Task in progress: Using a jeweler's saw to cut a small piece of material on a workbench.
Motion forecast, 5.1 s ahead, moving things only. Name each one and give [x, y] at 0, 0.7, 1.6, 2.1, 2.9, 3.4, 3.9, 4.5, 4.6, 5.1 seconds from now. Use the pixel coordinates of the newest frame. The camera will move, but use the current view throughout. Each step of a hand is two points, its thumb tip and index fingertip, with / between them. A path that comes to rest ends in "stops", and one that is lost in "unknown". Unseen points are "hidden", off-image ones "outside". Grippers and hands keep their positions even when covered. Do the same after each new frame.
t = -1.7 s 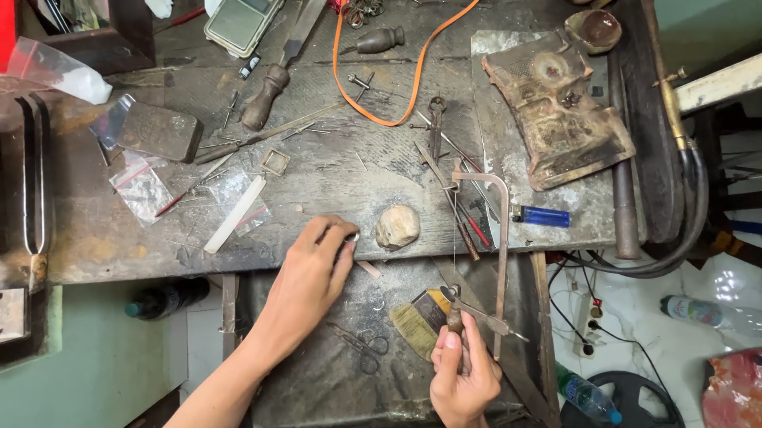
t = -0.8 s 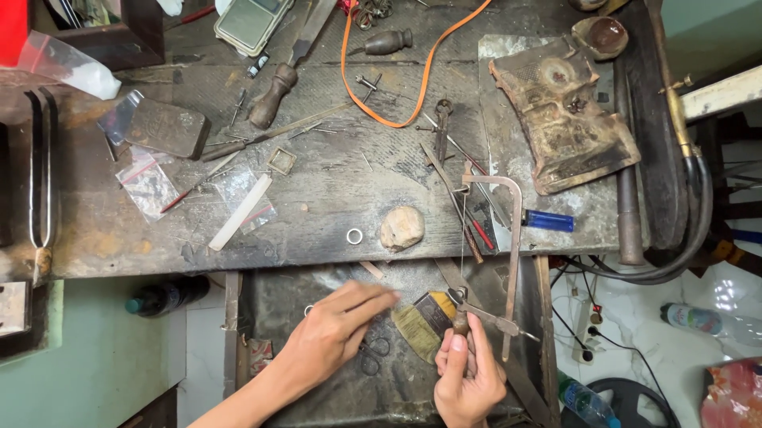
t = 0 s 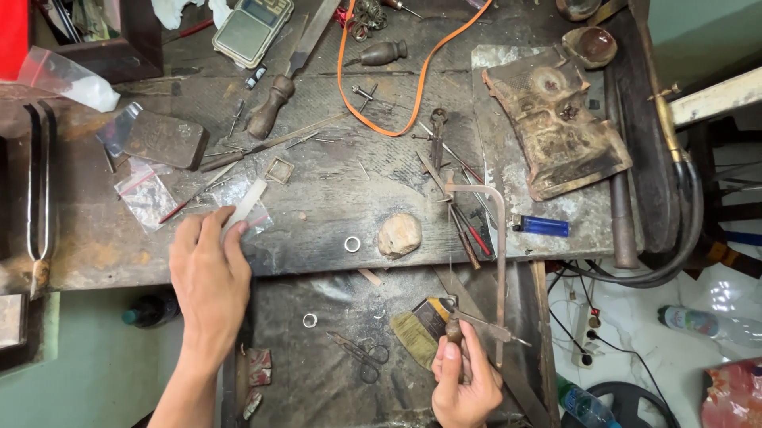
jeweler's saw with wooden handle: [476, 273] [410, 287] [449, 275] [453, 274] [444, 263] [413, 244] [409, 242] [408, 249] [409, 259] [411, 256]
white wax stick: [245, 207] [379, 302] [210, 203] stops
small silver ring: [352, 244] [352, 244] [352, 244] [375, 233] [380, 240] stops
left hand: [234, 225]/[231, 209] [376, 311]/[390, 298] [347, 260]/[345, 227] [377, 244]/[376, 228] [380, 247]/[377, 240] [374, 246]/[377, 239] [370, 245]/[376, 239] [367, 245]/[375, 245] stops
right hand: [450, 346]/[461, 324] [416, 359]/[422, 338] [435, 350]/[444, 330] [438, 352]/[448, 330] [434, 348]/[441, 319] [402, 312]/[406, 287] [399, 310]/[404, 285] [400, 318]/[403, 291] [400, 333]/[405, 305] [408, 326]/[407, 298]

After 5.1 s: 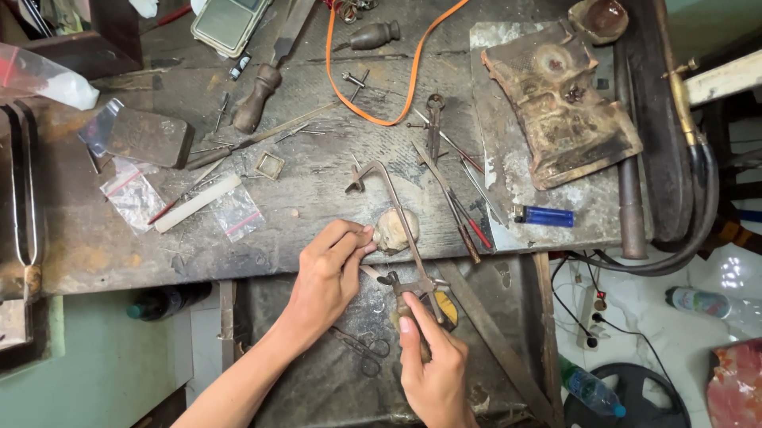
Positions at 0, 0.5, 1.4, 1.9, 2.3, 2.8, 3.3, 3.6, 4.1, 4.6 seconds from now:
jeweler's saw with wooden handle: [410, 252] [418, 269] [416, 267] [416, 274] [414, 271] [411, 264] [412, 266] [414, 267] [410, 271] [414, 274]
right hand: [406, 325]/[406, 295] [416, 347]/[416, 317] [416, 344]/[416, 315] [412, 352]/[415, 320] [411, 348]/[413, 316] [406, 338]/[409, 309] [405, 343]/[409, 312] [407, 347]/[413, 315] [403, 351]/[410, 319] [408, 351]/[414, 322]

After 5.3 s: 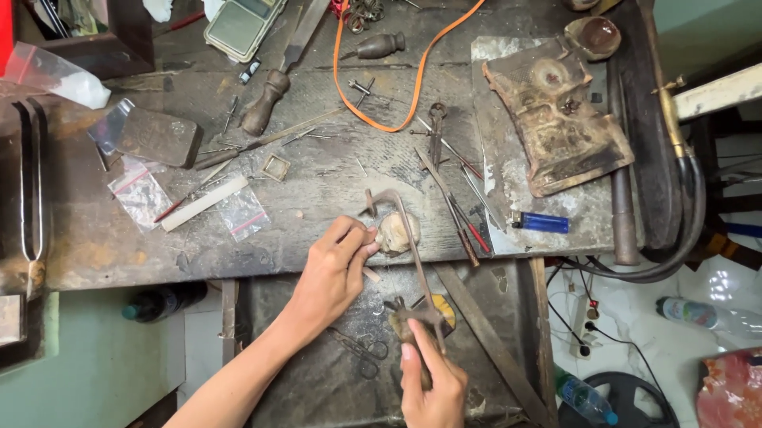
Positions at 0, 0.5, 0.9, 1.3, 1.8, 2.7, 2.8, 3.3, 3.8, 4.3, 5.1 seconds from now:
jeweler's saw with wooden handle: [414, 276] [413, 269] [413, 273] [412, 257] [414, 276] [413, 277] [412, 270] [412, 273] [409, 274] [412, 275] [408, 258]
left hand: [369, 243]/[363, 256] [373, 240]/[363, 255] [367, 243]/[372, 243] [370, 239]/[369, 248] [371, 241]/[369, 249] [366, 242]/[374, 244] [368, 242]/[373, 245] [371, 241]/[369, 249] [371, 240]/[366, 252] [370, 243]/[375, 233] [369, 240]/[369, 245]
right hand: [408, 351]/[410, 323] [402, 343]/[407, 314] [407, 348]/[410, 319] [402, 330]/[405, 300] [405, 354]/[409, 323] [405, 354]/[409, 325] [403, 347]/[406, 319] [403, 350]/[409, 319] [399, 353]/[405, 323] [401, 349]/[408, 322] [397, 333]/[402, 304]

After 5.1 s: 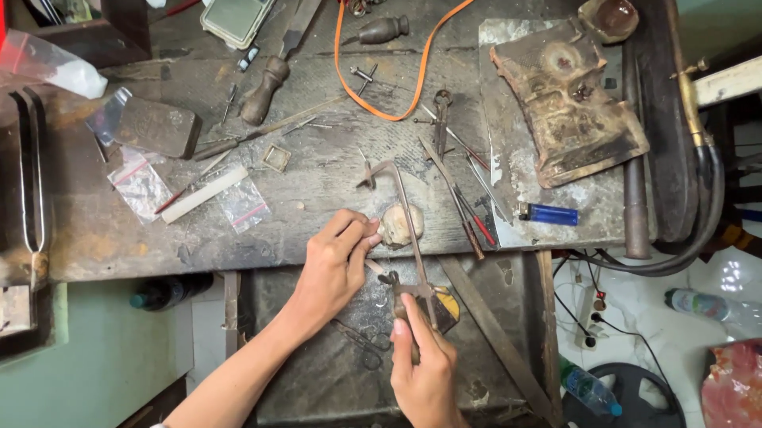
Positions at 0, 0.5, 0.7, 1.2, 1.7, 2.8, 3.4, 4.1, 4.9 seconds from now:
jeweler's saw with wooden handle: [411, 251] [412, 269] [409, 268] [410, 262] [438, 268] [483, 265] [484, 267] [483, 266] [416, 278]
white wax stick: [205, 195] [205, 195] [205, 195] [205, 195] [205, 195] [205, 195] [205, 195] [205, 195] [375, 295]
small silver ring: [381, 229] [381, 229] [381, 229] [381, 229] [380, 230] [373, 227] [352, 232] stops
left hand: [371, 233]/[372, 238] [372, 234]/[372, 241] [374, 234]/[374, 242] [374, 233]/[371, 245] [373, 235]/[375, 233] [368, 234]/[365, 205] [354, 249]/[353, 219] [341, 278]/[352, 247] [364, 309]/[381, 290]
right hand: [400, 326]/[405, 297] [400, 344]/[407, 316] [395, 345]/[404, 316] [394, 339]/[402, 310] [419, 346]/[427, 322] [450, 339]/[464, 316] [452, 340]/[466, 317] [452, 340]/[464, 317] [416, 352]/[426, 335]

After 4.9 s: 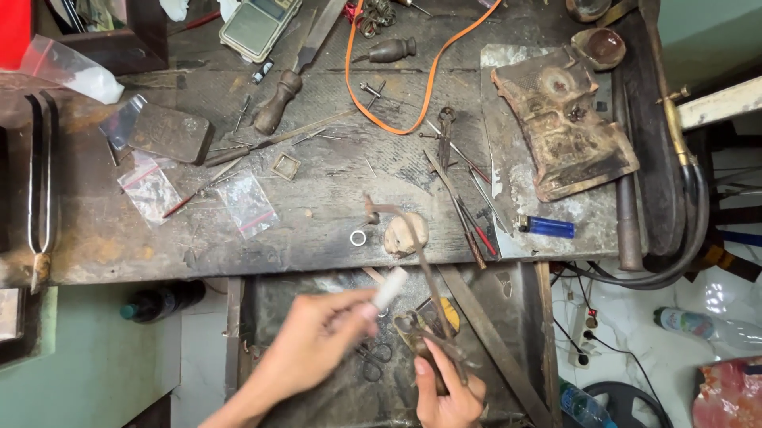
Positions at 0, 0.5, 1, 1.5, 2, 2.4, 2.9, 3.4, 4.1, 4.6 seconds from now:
jeweler's saw with wooden handle: [419, 285] [415, 296] [462, 268] [443, 273] [421, 245] [413, 245] [409, 244] [408, 257] [412, 277] [415, 247]
white wax stick: [381, 300] [313, 234] [214, 200] stops
small silver ring: [358, 238] [358, 238] [359, 240] [385, 237] stops
left hand: [370, 314]/[386, 296] [308, 257]/[311, 231] [365, 254]/[362, 229] [384, 245]/[385, 229] [384, 243]/[387, 239] [378, 242]/[382, 241] stops
right hand: [419, 358]/[428, 342] [420, 373]/[426, 357] [447, 349]/[463, 322] [429, 352]/[443, 318] [411, 317]/[414, 288] [406, 313]/[408, 287] [401, 314]/[405, 286] [399, 333]/[404, 304] [407, 352]/[410, 326] [405, 320]/[411, 292]

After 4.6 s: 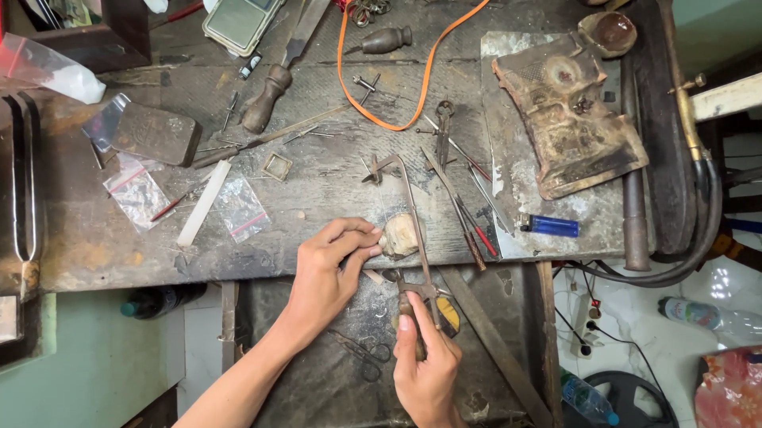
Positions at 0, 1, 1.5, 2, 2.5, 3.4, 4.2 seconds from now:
jeweler's saw with wooden handle: [413, 248] [411, 254] [418, 278] [414, 261] [417, 282] [411, 273] [415, 270]
right hand: [404, 324]/[409, 295] [403, 333]/[404, 301] [411, 358]/[412, 326] [403, 344]/[406, 307] [407, 362]/[411, 330] [400, 353]/[406, 321] [401, 348]/[406, 318]

